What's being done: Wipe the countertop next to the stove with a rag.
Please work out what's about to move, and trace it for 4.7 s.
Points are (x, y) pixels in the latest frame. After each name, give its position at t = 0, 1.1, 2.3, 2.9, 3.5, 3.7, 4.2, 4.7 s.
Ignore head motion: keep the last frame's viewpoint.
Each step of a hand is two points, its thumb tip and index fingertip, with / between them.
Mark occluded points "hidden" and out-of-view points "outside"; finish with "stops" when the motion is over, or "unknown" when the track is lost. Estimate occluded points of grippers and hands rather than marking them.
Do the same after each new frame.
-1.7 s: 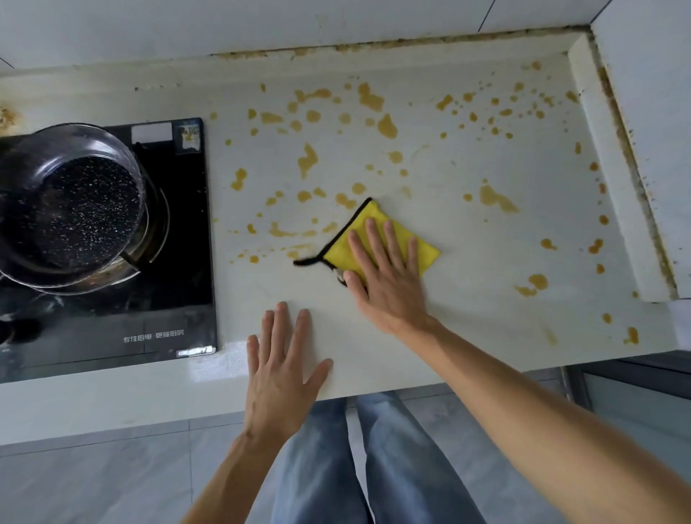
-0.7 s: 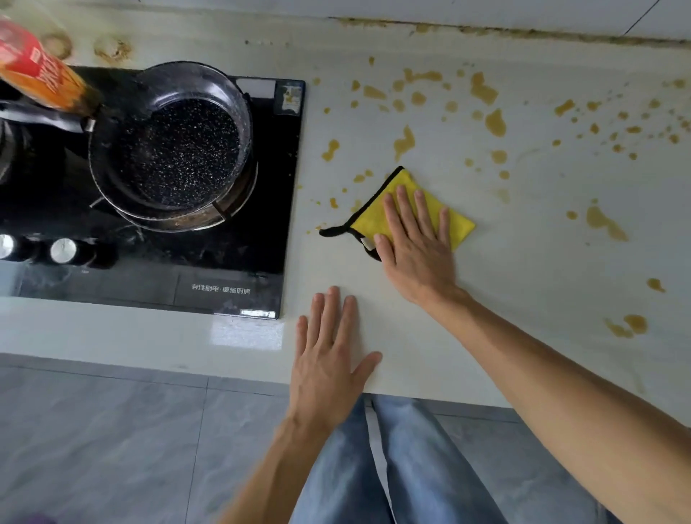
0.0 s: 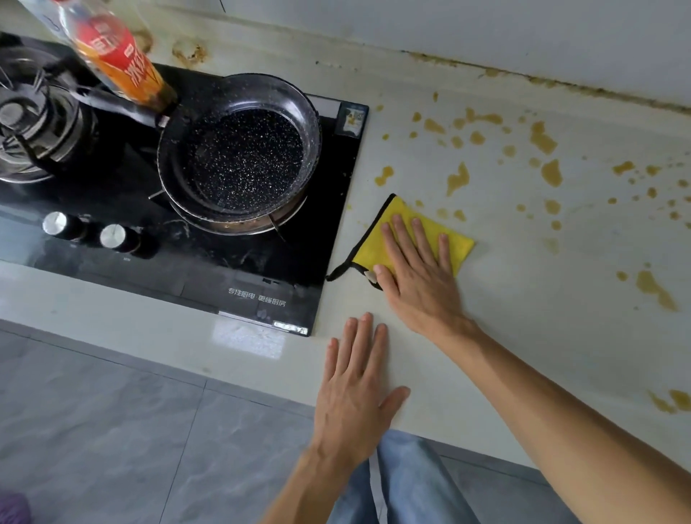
yellow rag with black trim: (410, 246) (429, 197) (494, 190) (408, 147) (410, 129) (438, 113) (499, 133) (547, 152)
left hand: (403, 383)/(377, 326) (400, 385)/(375, 327) (401, 245)/(395, 219) (402, 250)/(393, 214) stops
right hand: (382, 266)/(390, 226) (395, 215)/(412, 173) (462, 197)/(478, 162) (385, 156)/(379, 123) (384, 139)/(387, 105) (413, 120)/(423, 88) (469, 137)/(488, 107) (517, 144)/(546, 121)

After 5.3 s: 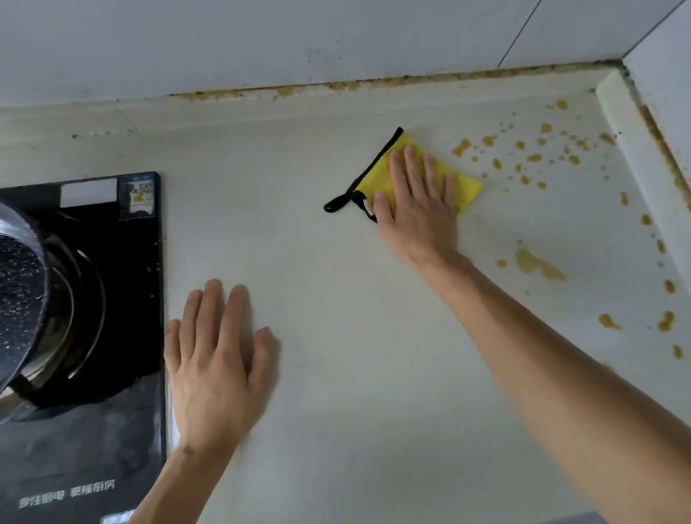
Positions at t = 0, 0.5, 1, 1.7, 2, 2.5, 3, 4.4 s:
yellow rag with black trim: (416, 185) (444, 273) (440, 277) (476, 291) (473, 300) (535, 271) (554, 297) (641, 418)
left hand: (259, 335)/(234, 294) (328, 331)/(311, 291) (356, 336)/(339, 297) (356, 337)/(337, 296) (354, 339)/(338, 299) (357, 339)/(339, 298) (357, 339)/(338, 298) (469, 390)/(463, 346)
right hand: (382, 194)/(399, 155) (412, 284)/(427, 234) (426, 238)/(447, 234) (444, 322)/(447, 307) (458, 303)/(457, 283) (491, 288)/(512, 234) (509, 299)/(526, 260) (591, 416)/(613, 371)

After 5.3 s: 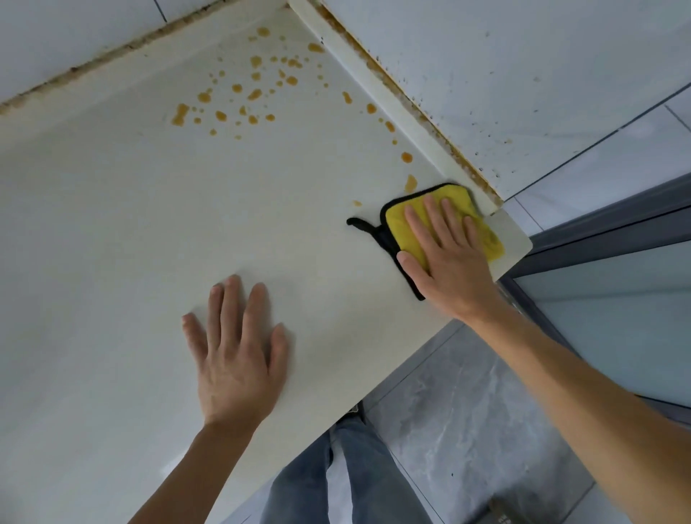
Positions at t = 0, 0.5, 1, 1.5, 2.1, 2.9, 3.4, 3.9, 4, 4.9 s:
yellow rag with black trim: (441, 237) (405, 230) (345, 164) (365, 139) (335, 172) (342, 134) (319, 96) (284, 63) (290, 84) (284, 56)
left hand: (271, 328)/(251, 293) (271, 330)/(251, 294) (272, 329)/(253, 293) (273, 330)/(252, 293) (246, 283)/(219, 257) (249, 286)/(221, 257) (249, 286)/(220, 255) stops
right hand: (405, 251)/(414, 208) (373, 253)/(373, 208) (313, 183)/(316, 140) (335, 163)/(334, 114) (329, 190)/(311, 143) (311, 153)/(319, 105) (289, 116)/(304, 73) (256, 87)/(255, 41) (269, 110)/(259, 66) (258, 82)/(253, 37)

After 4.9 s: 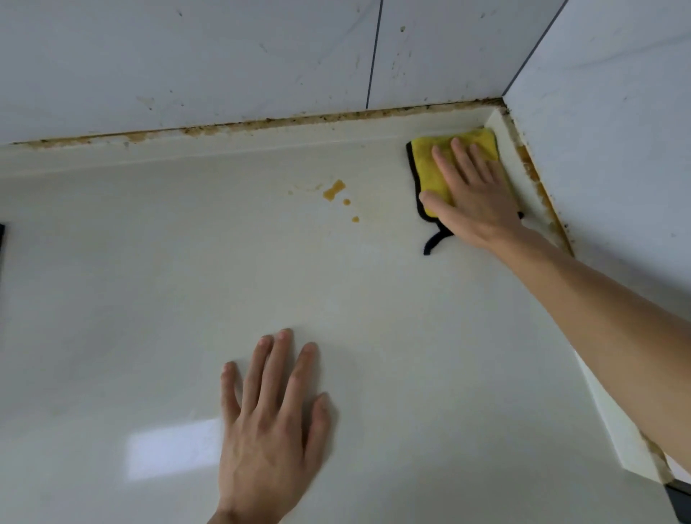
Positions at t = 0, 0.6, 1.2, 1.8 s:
yellow rag with black trim: (462, 178) (364, 187) (360, 222) (434, 466)
left hand: (317, 396)/(303, 347) (316, 398)/(304, 352) (313, 395)/(301, 349) (318, 422)/(306, 373)
right hand: (424, 192)/(438, 147) (330, 207)/(336, 161) (323, 249)/(330, 200) (390, 497)/(407, 425)

